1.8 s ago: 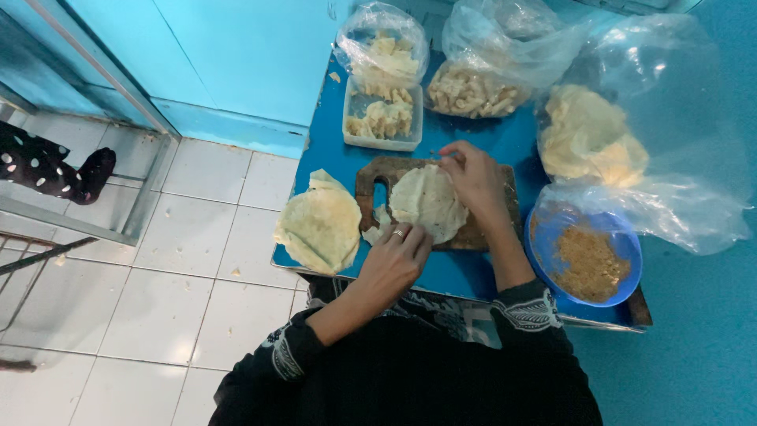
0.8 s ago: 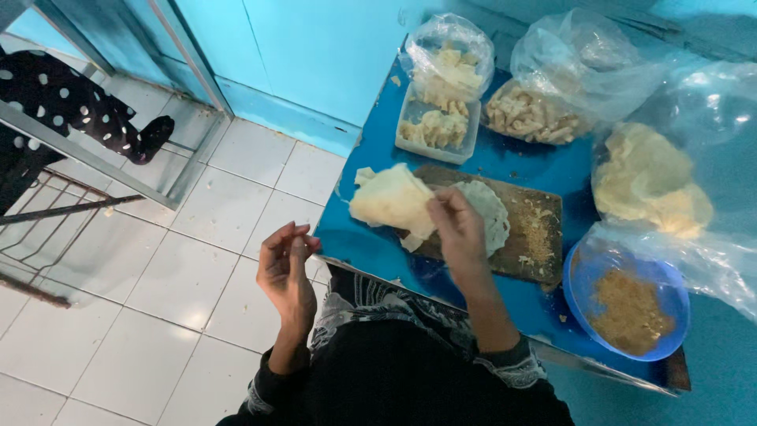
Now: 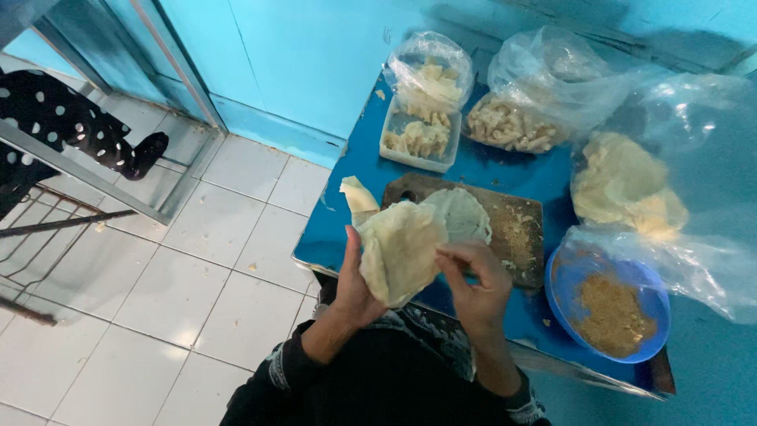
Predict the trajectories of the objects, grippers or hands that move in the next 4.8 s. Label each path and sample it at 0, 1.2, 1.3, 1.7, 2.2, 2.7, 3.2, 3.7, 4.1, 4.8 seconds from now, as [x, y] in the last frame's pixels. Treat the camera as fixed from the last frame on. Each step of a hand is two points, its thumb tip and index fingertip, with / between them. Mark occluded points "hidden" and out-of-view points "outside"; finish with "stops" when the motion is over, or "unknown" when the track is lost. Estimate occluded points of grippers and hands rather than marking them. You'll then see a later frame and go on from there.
pale yellow round pastry wrapper: [400, 250] [439, 267] [453, 261] [445, 264] [452, 277] [462, 273] [488, 281] [498, 285] [452, 278] [445, 282]
small torn wrapper scrap: hidden hidden hidden hidden hidden [429, 265] [385, 247] [360, 227] [364, 236] [364, 236]
left hand: [346, 229]/[404, 220] [434, 262]/[440, 234] [436, 267]/[422, 216] [444, 279]/[440, 274] [436, 290]/[430, 269] [427, 274]/[425, 264] [372, 251]/[375, 244] [373, 241]/[364, 232] [445, 295]/[442, 282] [441, 307]/[436, 294]
right hand: [435, 259]/[440, 246] [456, 266]/[453, 257] [480, 267]/[476, 259] [458, 280]/[462, 268] [466, 284]/[487, 271] [489, 291]/[515, 279] [524, 294]/[536, 279] [532, 296]/[547, 288] [458, 300]/[477, 294] [456, 304]/[478, 296]

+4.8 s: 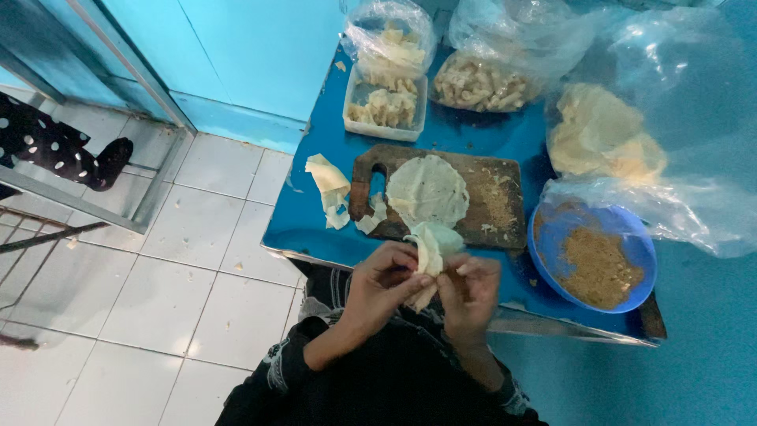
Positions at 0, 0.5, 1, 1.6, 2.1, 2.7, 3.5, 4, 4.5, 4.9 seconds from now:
pale yellow round pastry wrapper: [431, 258] [428, 271] [421, 273] [438, 270] [463, 272] [504, 280] [412, 259] [418, 258] [428, 277] [423, 269]
thin round pastry wrapper: hidden hidden hidden hidden [367, 252] [347, 220] [339, 225] stops
left hand: [426, 282]/[420, 270] [418, 291]/[417, 278] [403, 277]/[402, 271] [411, 282]/[406, 271] [340, 247]/[324, 244] [318, 198]/[316, 173] [357, 229]/[413, 231] [376, 240]/[425, 238] [428, 308]/[410, 278] [418, 292]/[416, 275]
right hand: [442, 278]/[463, 267] [440, 292]/[465, 286] [455, 283]/[463, 266] [443, 274]/[459, 254] [491, 276]/[512, 250] [523, 286]/[544, 251] [442, 255]/[463, 225] [429, 278]/[423, 270] [441, 290]/[445, 275] [433, 294]/[435, 281]

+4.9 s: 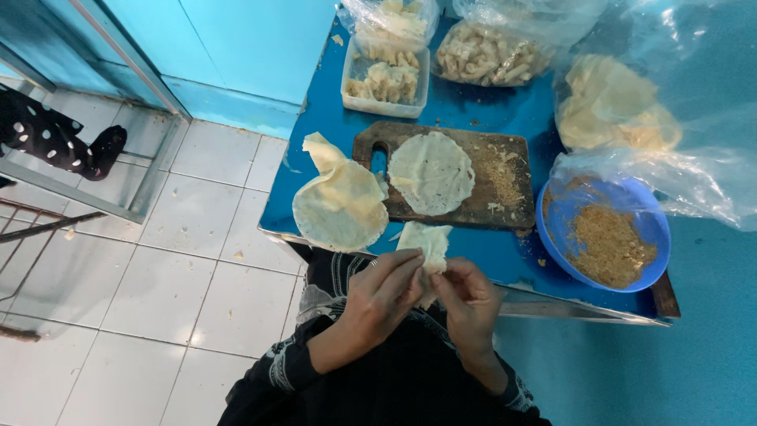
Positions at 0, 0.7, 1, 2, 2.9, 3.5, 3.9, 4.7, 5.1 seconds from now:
pale yellow round pastry wrapper: [426, 252] [427, 265] [424, 266] [434, 262] [432, 273] [424, 274] [426, 277] [421, 292] [422, 297]
left hand: [421, 275]/[419, 258] [423, 276]/[424, 267] [421, 274]/[422, 270] [415, 283]/[414, 263] [419, 283]/[412, 237] [404, 271]/[398, 264] [415, 279]/[413, 244] [414, 274]/[420, 264] [421, 271]/[420, 263]
right hand: [437, 277]/[439, 264] [448, 283]/[440, 270] [442, 275]/[440, 277] [451, 273]/[456, 267] [457, 271]/[481, 250] [446, 278]/[464, 249] [438, 278]/[453, 251] [447, 267]/[446, 263] [439, 272]/[440, 275]

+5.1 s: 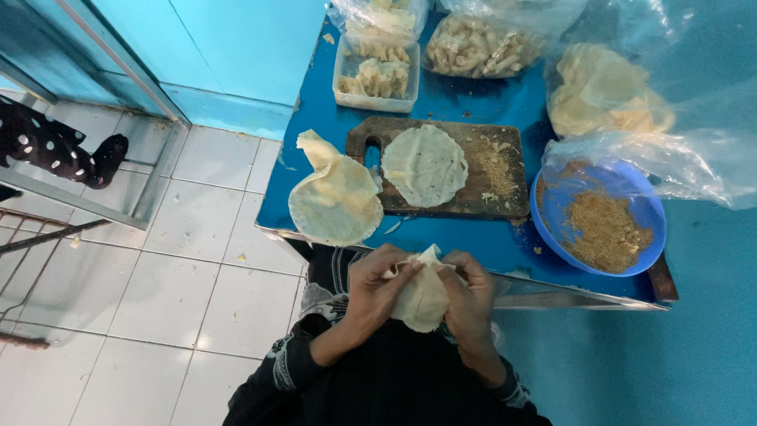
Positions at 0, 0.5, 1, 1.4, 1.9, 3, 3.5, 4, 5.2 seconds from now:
pale yellow round pastry wrapper: [422, 291] [423, 280] [453, 272] [512, 270] [522, 259] [429, 159] [425, 170] [428, 167] [425, 163]
pale yellow round pastry wrapper: hidden hidden [395, 265] [334, 246] [351, 190] [354, 204] stops
left hand: [419, 266]/[418, 258] [403, 256]/[397, 258] [394, 257]/[388, 254] [322, 212]/[315, 212] [342, 180]/[322, 161] [404, 160]/[410, 155] [396, 180]/[403, 171] [406, 156]/[403, 144] [400, 168]/[399, 162]
right hand: [438, 266]/[439, 269] [452, 260]/[452, 260] [480, 256]/[476, 255] [571, 261]/[542, 240] [554, 231]/[544, 213] [457, 173]/[462, 167] [449, 197]/[450, 188] [451, 154]/[461, 147] [432, 202]/[442, 188]

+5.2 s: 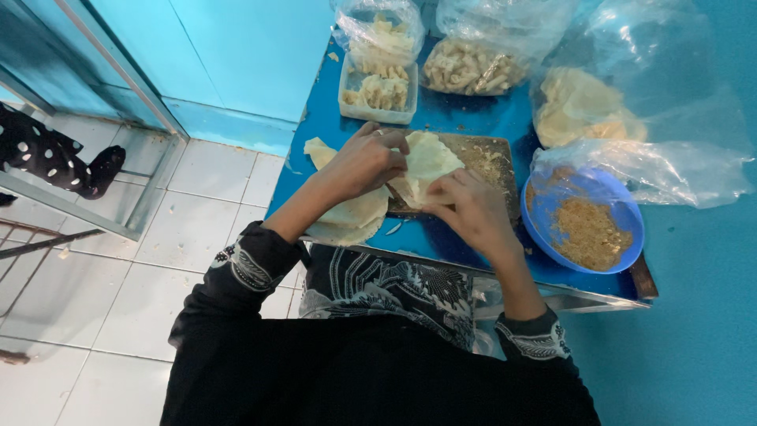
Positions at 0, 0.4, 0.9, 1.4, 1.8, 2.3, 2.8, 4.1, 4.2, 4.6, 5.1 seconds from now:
pale yellow round pastry wrapper: [427, 166] [426, 160] [425, 167] [421, 168] [414, 154] [414, 154] [414, 154] hidden hidden hidden hidden
pale yellow round pastry wrapper: [355, 211] [355, 211] [355, 211] [355, 211] [352, 200] [420, 212] [435, 192] [423, 172] [423, 172] [425, 172] [426, 166]
left hand: [398, 178]/[397, 172] [397, 179]/[396, 173] [394, 187]/[402, 186] [374, 188]/[392, 194] [338, 176]/[353, 163] [388, 221]/[379, 157] [414, 184]/[430, 162] [402, 214]/[407, 195] [402, 206]/[407, 194] [404, 202]/[402, 196] [416, 182]/[408, 175]
right hand: [429, 210]/[438, 196] [434, 193]/[442, 188] [429, 221]/[416, 202] [434, 222]/[425, 210] [380, 223]/[373, 209] [414, 184]/[413, 180] [458, 178]/[452, 164] [450, 210]/[444, 200] [450, 206]/[445, 199] [446, 214]/[447, 203] [427, 210]/[438, 187]

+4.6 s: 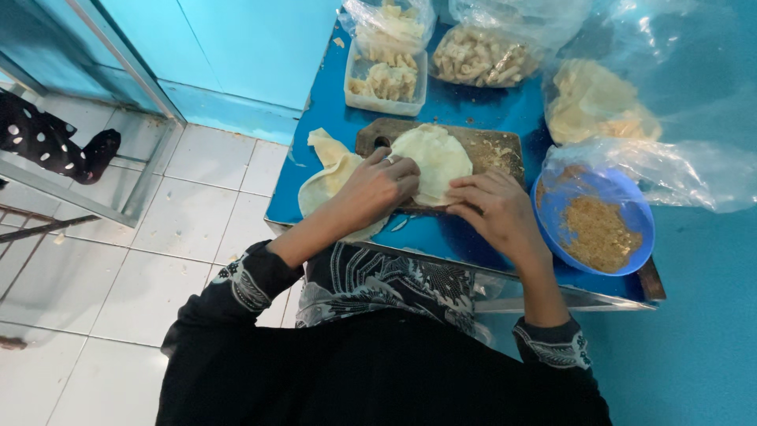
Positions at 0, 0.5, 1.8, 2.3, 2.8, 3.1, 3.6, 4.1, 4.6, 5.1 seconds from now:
thin round pastry wrapper: [328, 192] [328, 192] [328, 192] [328, 192] [328, 192] [328, 192] [328, 192] [328, 192] [351, 199] [367, 207]
left hand: [409, 195]/[406, 189] [421, 175]/[413, 167] [413, 193]/[413, 186] [419, 208]/[422, 196] [421, 216]/[422, 209] [427, 208]/[426, 200] [423, 210]/[429, 199] [429, 216]/[426, 203] [341, 195]/[322, 172] [337, 198]/[334, 197]
right hand: [451, 209]/[453, 198] [432, 204]/[444, 181] [463, 177]/[455, 175] [476, 188]/[460, 178] [470, 186]/[467, 180] [465, 193]/[465, 183] [465, 193]/[465, 187] [466, 198]/[458, 188] [469, 208]/[469, 191] [424, 224]/[425, 190]

